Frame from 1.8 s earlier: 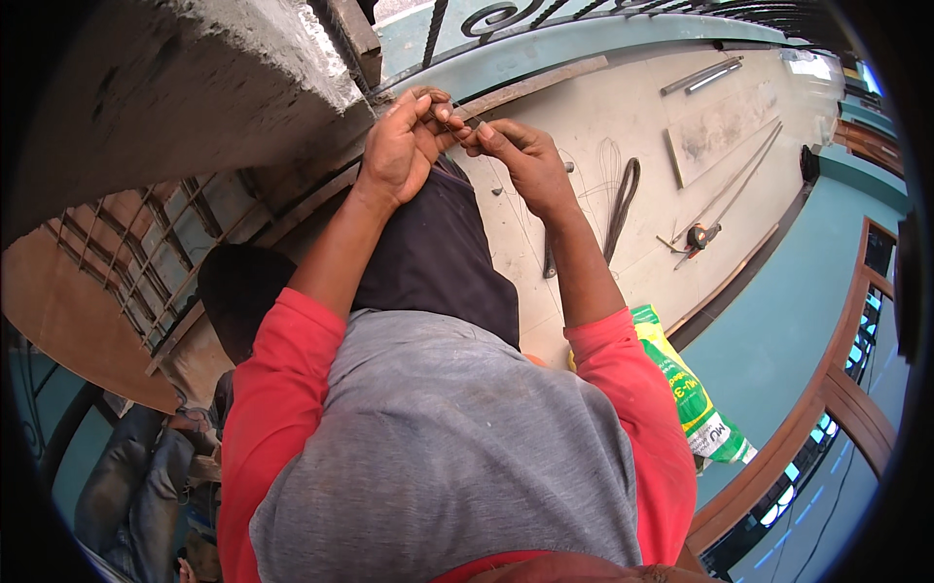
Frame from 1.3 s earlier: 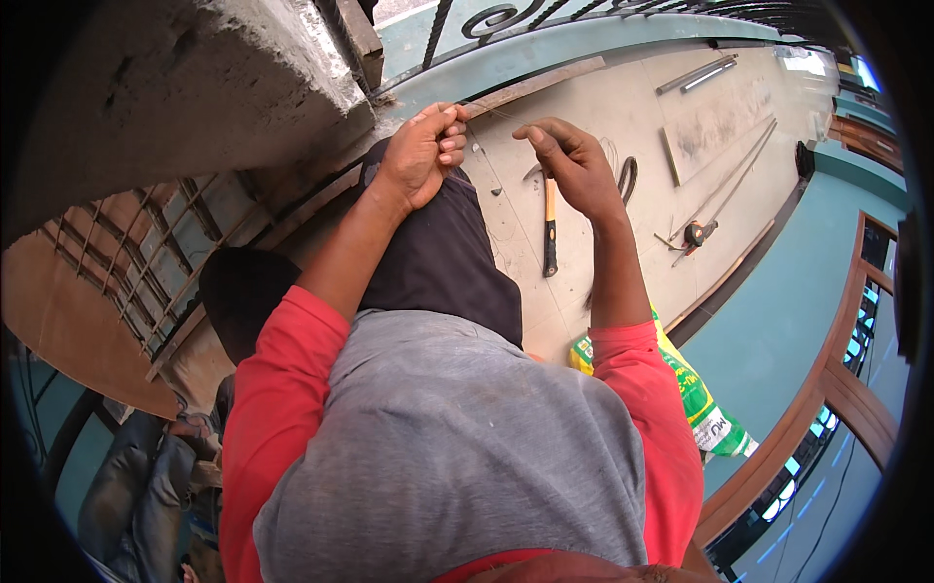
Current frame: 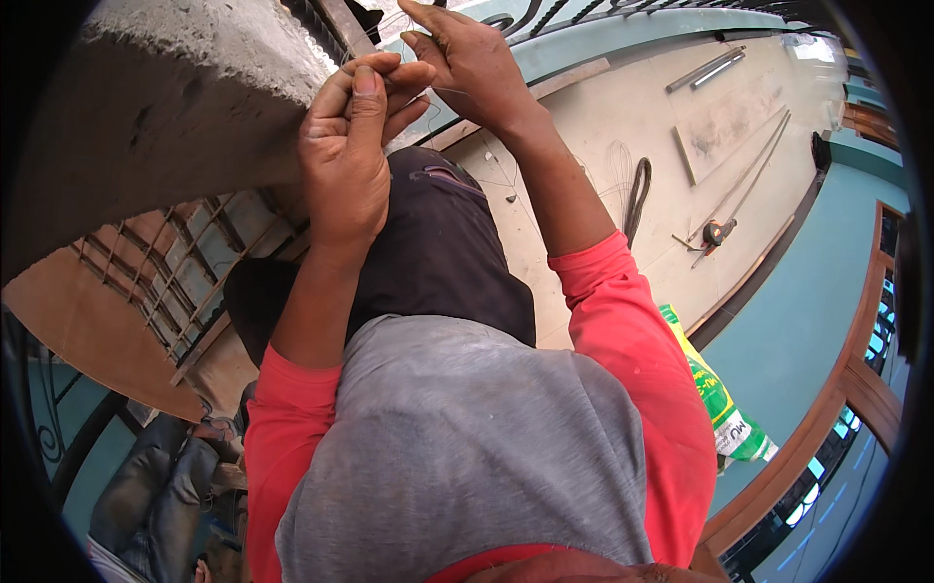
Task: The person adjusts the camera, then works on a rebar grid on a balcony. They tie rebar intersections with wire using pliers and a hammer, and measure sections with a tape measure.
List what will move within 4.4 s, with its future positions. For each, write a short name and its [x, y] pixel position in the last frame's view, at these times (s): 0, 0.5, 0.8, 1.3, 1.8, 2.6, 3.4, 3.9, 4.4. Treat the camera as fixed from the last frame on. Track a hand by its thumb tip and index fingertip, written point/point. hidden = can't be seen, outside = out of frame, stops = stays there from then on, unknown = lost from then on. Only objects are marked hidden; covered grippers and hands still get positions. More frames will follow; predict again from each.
thin tie wire strand: [391, 44] [398, 77] [373, 93] [356, 83] [354, 76] [387, 29] [345, 164] [265, 310] [286, 293]
left hand: [360, 76]/[394, 59] [339, 88]/[360, 67] [315, 120]/[339, 84] [275, 130]/[303, 80] [299, 73]/[329, 36] [301, 61]/[330, 24] [271, 282]/[327, 238] [184, 296]/[202, 282] [129, 301]/[135, 307]
right hand: [414, 35]/[408, 7] [457, 86]/[460, 81] [461, 81]/[467, 78] [446, 87]/[460, 82] [436, 98]/[450, 87] [498, 73]/[463, 92] [427, 179]/[371, 107] [288, 297]/[306, 307] [339, 302]/[349, 304]

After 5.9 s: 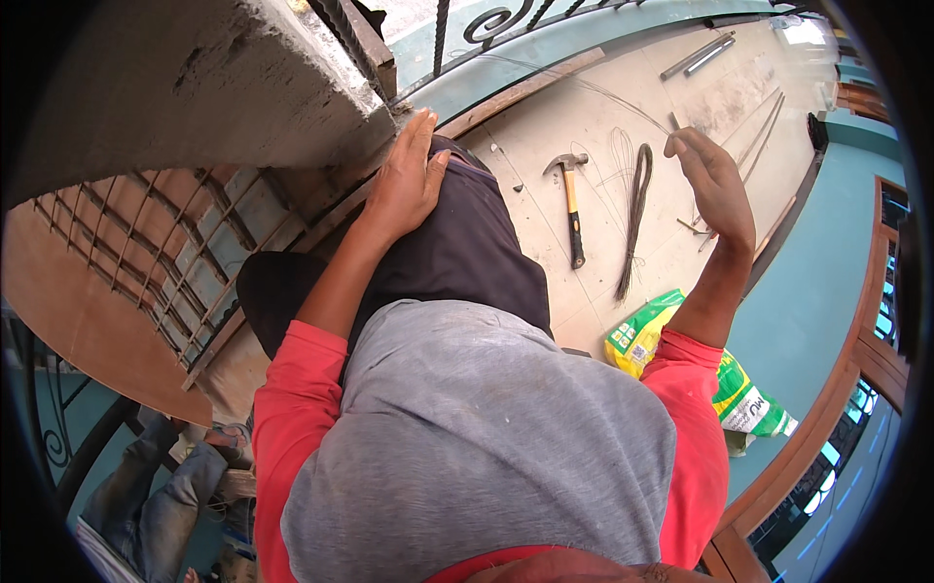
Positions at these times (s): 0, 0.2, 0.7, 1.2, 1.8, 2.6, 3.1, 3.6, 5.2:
thin tie wire strand: [576, 80] [577, 85] [503, 77] [486, 68] [487, 54] [497, 43] [488, 53] [445, 90] [462, 116]
left hand: [443, 154]/[432, 116] [443, 127]/[426, 101] [420, 88]/[422, 49] [445, 116]/[421, 94] [478, 96]/[423, 86] [471, 97]/[442, 82] [446, 98]/[424, 101] [460, 125]/[444, 130] [487, 147]/[472, 156]
right hand: [678, 145]/[674, 157] [671, 138]/[667, 147] [579, 112]/[576, 119] [561, 94]/[560, 108] [569, 57]/[574, 69] [583, 38]/[587, 50] [558, 80]/[551, 93] [484, 89]/[481, 98] [488, 143]/[481, 139]

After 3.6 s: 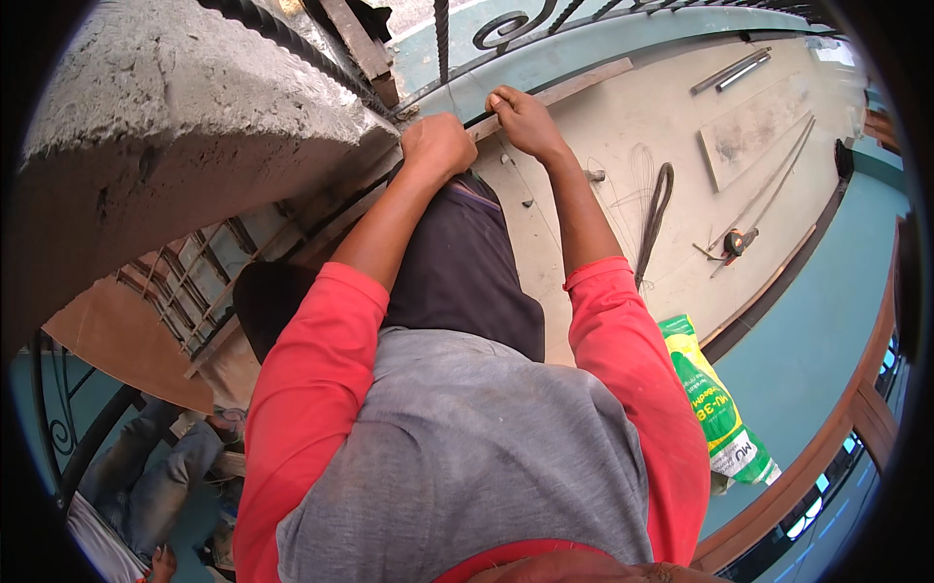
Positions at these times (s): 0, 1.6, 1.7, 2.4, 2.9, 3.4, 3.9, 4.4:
thin tie wire strand: [452, 99] [470, 127] [469, 127] [472, 121] [475, 123] [477, 124] [477, 131] [477, 133]
left hand: [467, 139]/[450, 142] [496, 161]/[480, 168] [494, 163]/[478, 167] [484, 160]/[473, 162] [490, 156]/[483, 161] [475, 146]/[471, 155] [465, 79]/[444, 74] [455, 80]/[436, 76]
right hand: [495, 100]/[492, 109] [495, 160]/[489, 153] [496, 163]/[489, 155] [503, 156]/[497, 155] [501, 156]/[492, 163] stops

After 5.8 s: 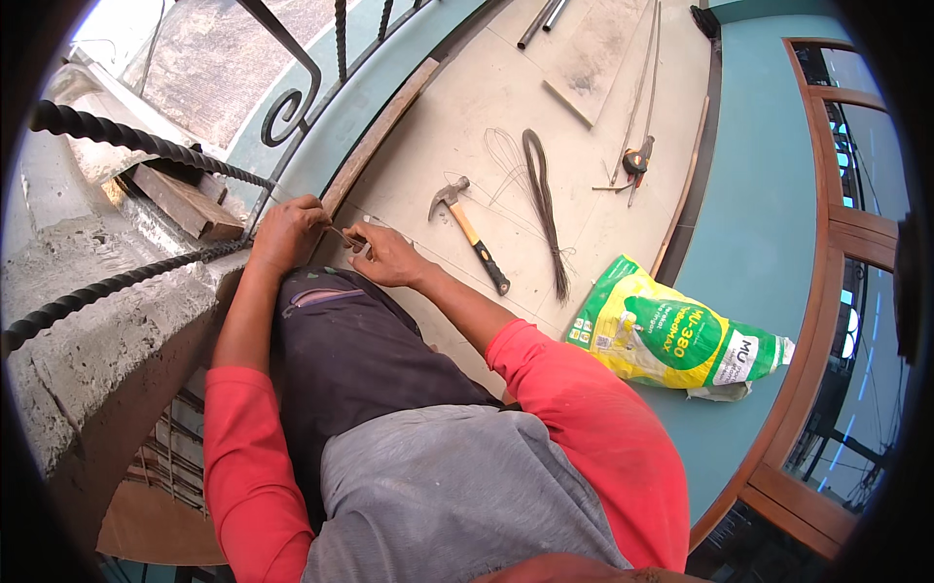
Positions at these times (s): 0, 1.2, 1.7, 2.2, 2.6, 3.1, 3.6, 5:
left hand: [324, 225]/[323, 224] [337, 201]/[341, 193] [337, 198]/[341, 187] [336, 200]/[337, 189] [336, 197]/[322, 167] [250, 503]/[246, 473] [218, 464]/[242, 468] [218, 456]/[241, 464]
right hand: [352, 249]/[350, 236] [365, 184]/[361, 197] [351, 210]/[358, 193] [351, 196]/[351, 208] [354, 158]/[364, 151] [356, 139]/[361, 148] [348, 131]/[357, 144] [324, 85]/[354, 71]

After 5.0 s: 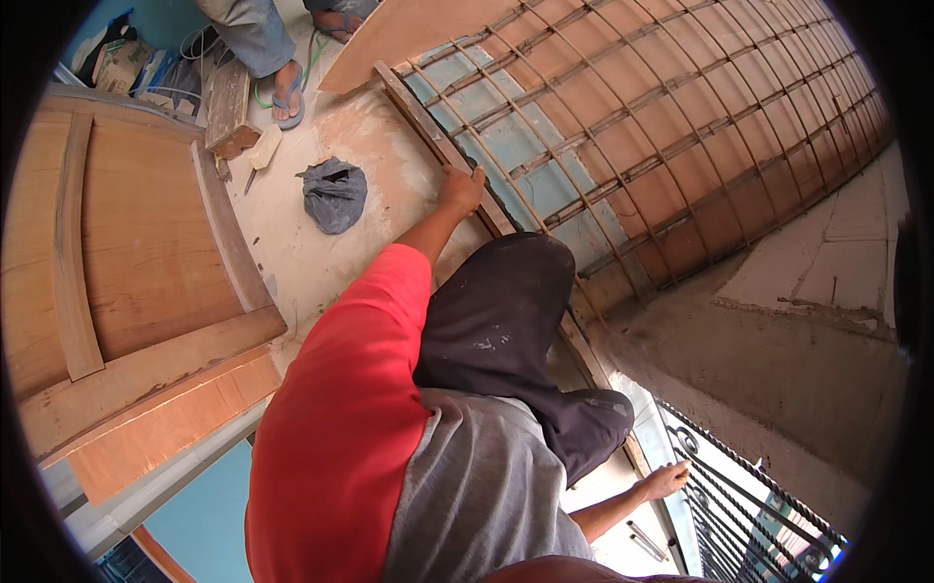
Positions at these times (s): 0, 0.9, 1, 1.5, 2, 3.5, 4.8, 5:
left hand: [480, 167]/[442, 172] [372, 72]/[361, 61] [374, 77]/[363, 69] [371, 72]/[362, 65] [368, 74]/[362, 63] [340, 61]/[325, 53] [542, 185]/[549, 148] [574, 267]/[588, 239]
right hand: [688, 462]/[681, 466] [812, 511]/[815, 492] [811, 514]/[815, 496] [813, 513]/[818, 493] [816, 510]/[822, 490] [807, 506]/[817, 467] [526, 473]/[530, 477] [543, 472]/[545, 478]

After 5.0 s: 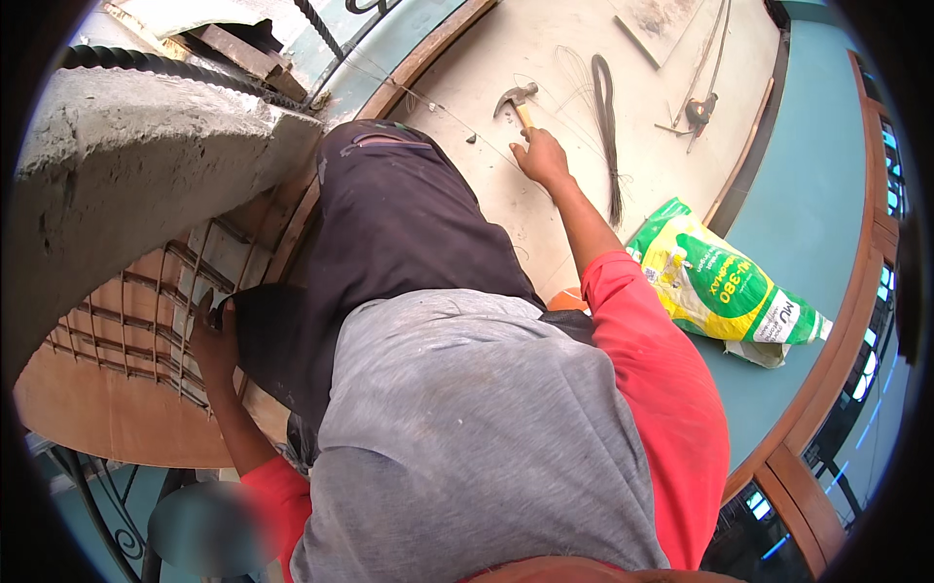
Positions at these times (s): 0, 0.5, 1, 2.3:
left hand: [229, 303]/[209, 291] [259, 294]/[241, 286] [273, 344]/[257, 341] [303, 236]/[265, 210]
right hand: [513, 146]/[527, 135] [459, 85]/[469, 68] [199, 24]/outside [552, 207]/[564, 195]

